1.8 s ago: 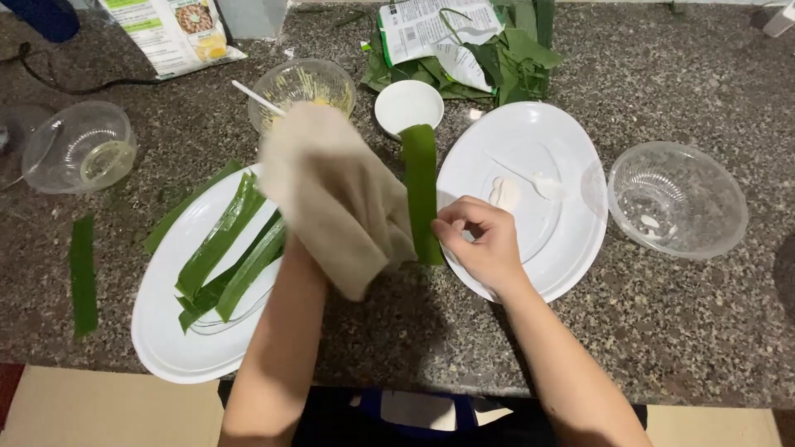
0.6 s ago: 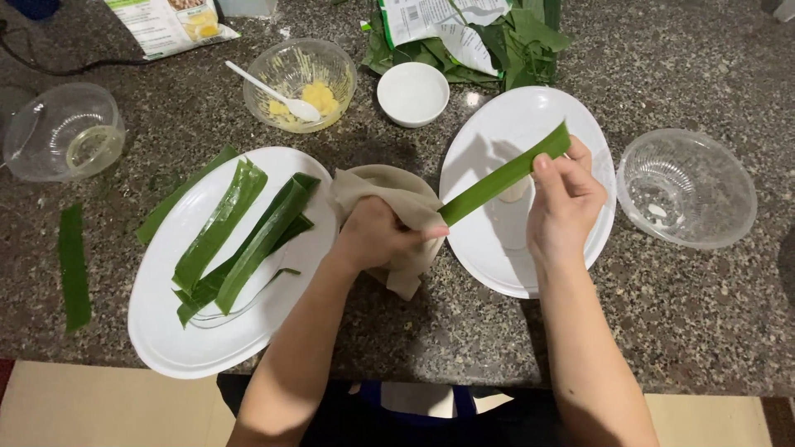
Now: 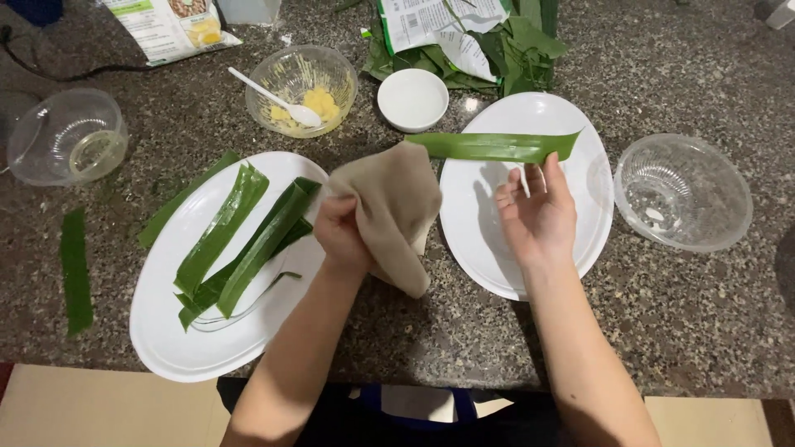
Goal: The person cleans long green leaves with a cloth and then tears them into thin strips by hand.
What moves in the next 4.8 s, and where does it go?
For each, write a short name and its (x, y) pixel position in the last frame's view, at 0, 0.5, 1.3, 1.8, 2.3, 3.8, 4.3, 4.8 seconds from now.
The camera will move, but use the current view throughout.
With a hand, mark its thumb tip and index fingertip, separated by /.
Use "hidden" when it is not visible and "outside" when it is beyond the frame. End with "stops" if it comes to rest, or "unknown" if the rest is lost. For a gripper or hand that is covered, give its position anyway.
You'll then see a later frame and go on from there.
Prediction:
beige cloth: (391, 211) (409, 217) (411, 231) (404, 226) (353, 203) (419, 245) (404, 233) (361, 154)
long green leaf strip: (493, 147) (525, 158) (384, 191) (366, 162) (375, 171) (403, 208) (463, 159) (482, 142)
left hand: (351, 204)/(366, 189) (393, 217)/(405, 206) (413, 229)/(420, 221) (395, 217)/(398, 213) (365, 207)/(366, 204) (442, 224)/(423, 231) (414, 223)/(416, 207) (409, 186)/(409, 174)
right hand: (553, 154)/(539, 161) (551, 162)/(533, 162) (444, 212)/(444, 202) (449, 205)/(455, 203) (458, 200)/(461, 200) (436, 211)/(444, 196) (460, 178)/(462, 186) (483, 151)/(483, 169)

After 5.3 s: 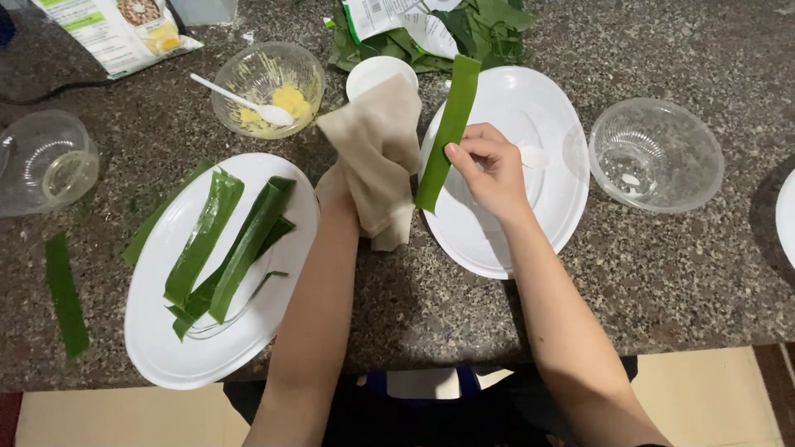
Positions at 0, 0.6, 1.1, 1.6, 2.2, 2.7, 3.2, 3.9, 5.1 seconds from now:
beige cloth: (375, 159) (399, 184) (398, 190) (393, 204) (355, 196) (380, 186) (401, 190) (385, 174) (338, 161)
long green leaf strip: (450, 132) (448, 124) (453, 146) (474, 151) (490, 112) (473, 114) (409, 120) (418, 136) (434, 107)
left hand: (393, 156)/(390, 148) (430, 154)/(407, 177) (413, 184)/(403, 170) (414, 211)/(419, 183) (405, 203)/(408, 182) (413, 172)/(407, 162) (410, 143)/(406, 152) (399, 130)/(390, 141) (343, 121)/(343, 133)
right hand: (450, 147)/(445, 155) (447, 151)/(446, 162) (452, 149)/(452, 155) (492, 122)/(487, 136) (516, 116)/(508, 128) (509, 124)/(484, 132) (441, 154)/(442, 150) (450, 147)/(451, 149) (473, 132)/(468, 138)

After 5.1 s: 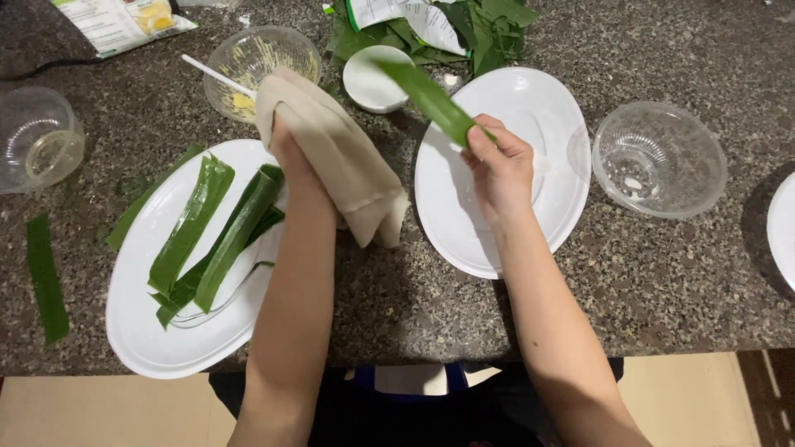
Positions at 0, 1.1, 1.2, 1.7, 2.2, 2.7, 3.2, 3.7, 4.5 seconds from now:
beige cloth: (333, 151) (401, 200) (397, 200) (325, 182) (400, 202) (398, 186) (394, 184) (367, 162) (393, 178)
long green leaf strip: (432, 99) (468, 94) (481, 95) (506, 93) (443, 111) (405, 97) (395, 92) (395, 149) (424, 93)
left hand: (339, 110)/(339, 123) (447, 189)/(432, 182) (443, 194)/(431, 178) (423, 184)/(414, 168) (451, 179)/(418, 183) (408, 137)/(398, 159) (407, 131)/(396, 154) (334, 115)/(330, 102) (424, 145)/(408, 169)
right hand: (472, 127)/(467, 133) (458, 141)/(459, 143) (471, 131)/(470, 136) (501, 119)/(496, 132) (447, 143)/(458, 153) (438, 154)/(444, 154) (431, 160)/(439, 162) (416, 185)/(431, 189) (426, 159)/(434, 165)

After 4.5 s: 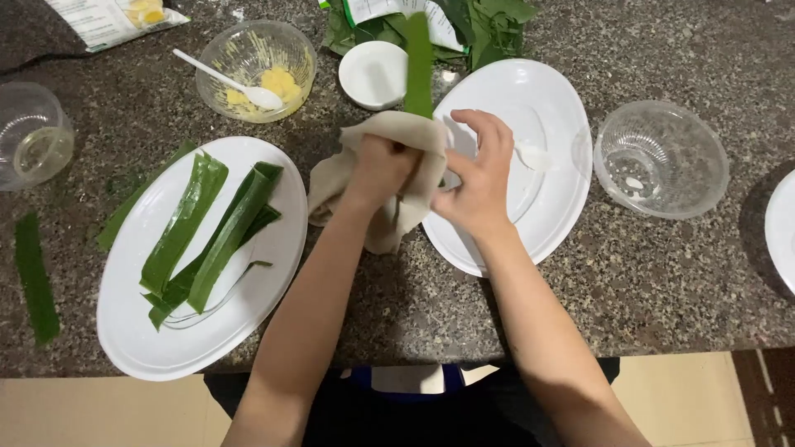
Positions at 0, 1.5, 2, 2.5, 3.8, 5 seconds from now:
beige cloth: (388, 176) (360, 183) (372, 197) (372, 197) (372, 197) (355, 169)
long green leaf strip: (419, 89) (453, 62) (349, 138) (180, 219) (186, 226) (186, 226)
long green leaf strip: (231, 236) (231, 236) (231, 236) (231, 236) (407, 220) (428, 151)
left hand: (419, 142)/(404, 167) (336, 179)/(333, 183) (401, 147)/(385, 136) (153, 222)/(172, 207) (371, 178)/(385, 185) (308, 131)/(314, 138)
right hand: (421, 157)/(430, 163) (457, 132)/(470, 144) (427, 160)/(435, 169) (445, 153)/(435, 179) (430, 172)/(413, 163) (434, 161)/(431, 166)

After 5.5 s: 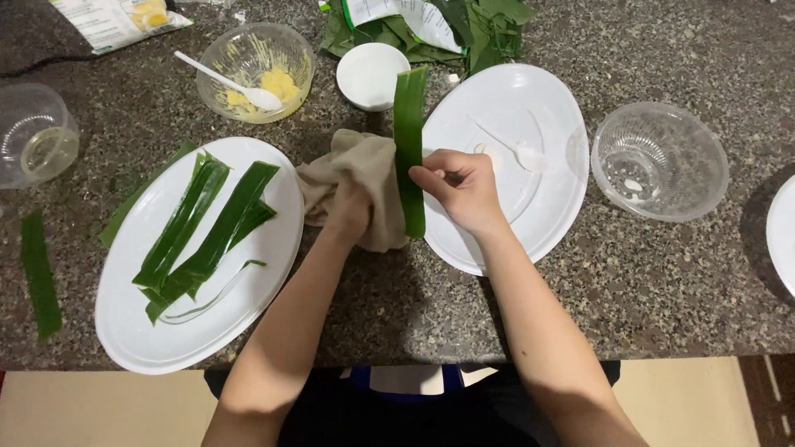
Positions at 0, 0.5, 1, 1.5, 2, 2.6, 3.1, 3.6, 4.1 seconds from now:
beige cloth: (360, 184) (363, 194) (322, 169) (367, 187) (363, 183) (365, 187) (360, 189) (353, 191) (351, 191)
long green leaf strip: (409, 151) (390, 172) (386, 193) (394, 169) (421, 159) (452, 144) (463, 127) (372, 167) (373, 175)
left hand: (388, 176)/(381, 157) (400, 180)/(383, 176) (295, 124)/(288, 127) (391, 176)/(393, 173) (405, 187)/(396, 197) (402, 189)/(395, 185) (373, 169)/(371, 163) (325, 157)/(336, 163) (326, 153)/(338, 156)
right hand: (414, 172)/(413, 173) (404, 192)/(406, 196) (393, 203)/(395, 209) (404, 190)/(404, 199) (427, 165)/(433, 171) (488, 124)/(484, 142) (514, 109)/(505, 122) (438, 160)/(429, 154) (392, 195)/(399, 188)

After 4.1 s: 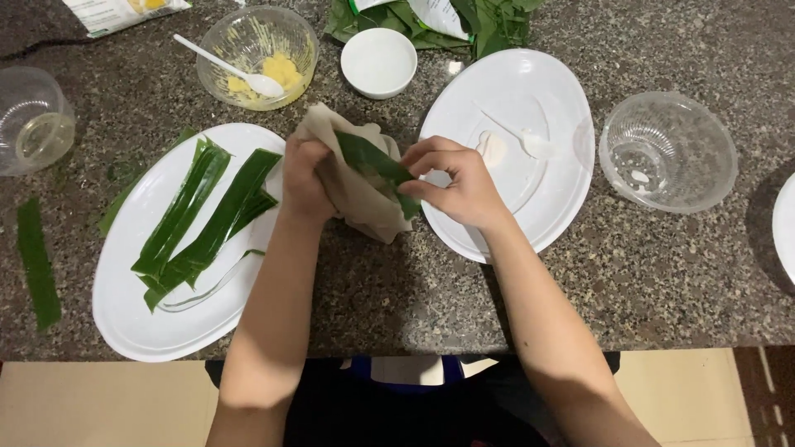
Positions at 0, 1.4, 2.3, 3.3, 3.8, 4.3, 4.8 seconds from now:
beige cloth: (358, 180) (351, 171) (379, 175) (383, 191) (306, 139) (351, 155) (372, 189)
long green leaf strip: (379, 164) (366, 170) (425, 109) (464, 132) (509, 101) (469, 115) (444, 140)
left hand: (331, 141)/(343, 144) (321, 121)/(315, 143) (381, 184)/(384, 178) (422, 176)/(418, 175) (307, 97)/(313, 88) (350, 146)/(348, 133) (422, 182)/(417, 192)
right hand: (399, 185)/(406, 177) (388, 196)/(396, 195) (427, 157)/(424, 162) (486, 115)/(484, 122) (536, 96)/(526, 109) (493, 109)/(487, 122) (456, 127)/(457, 136)

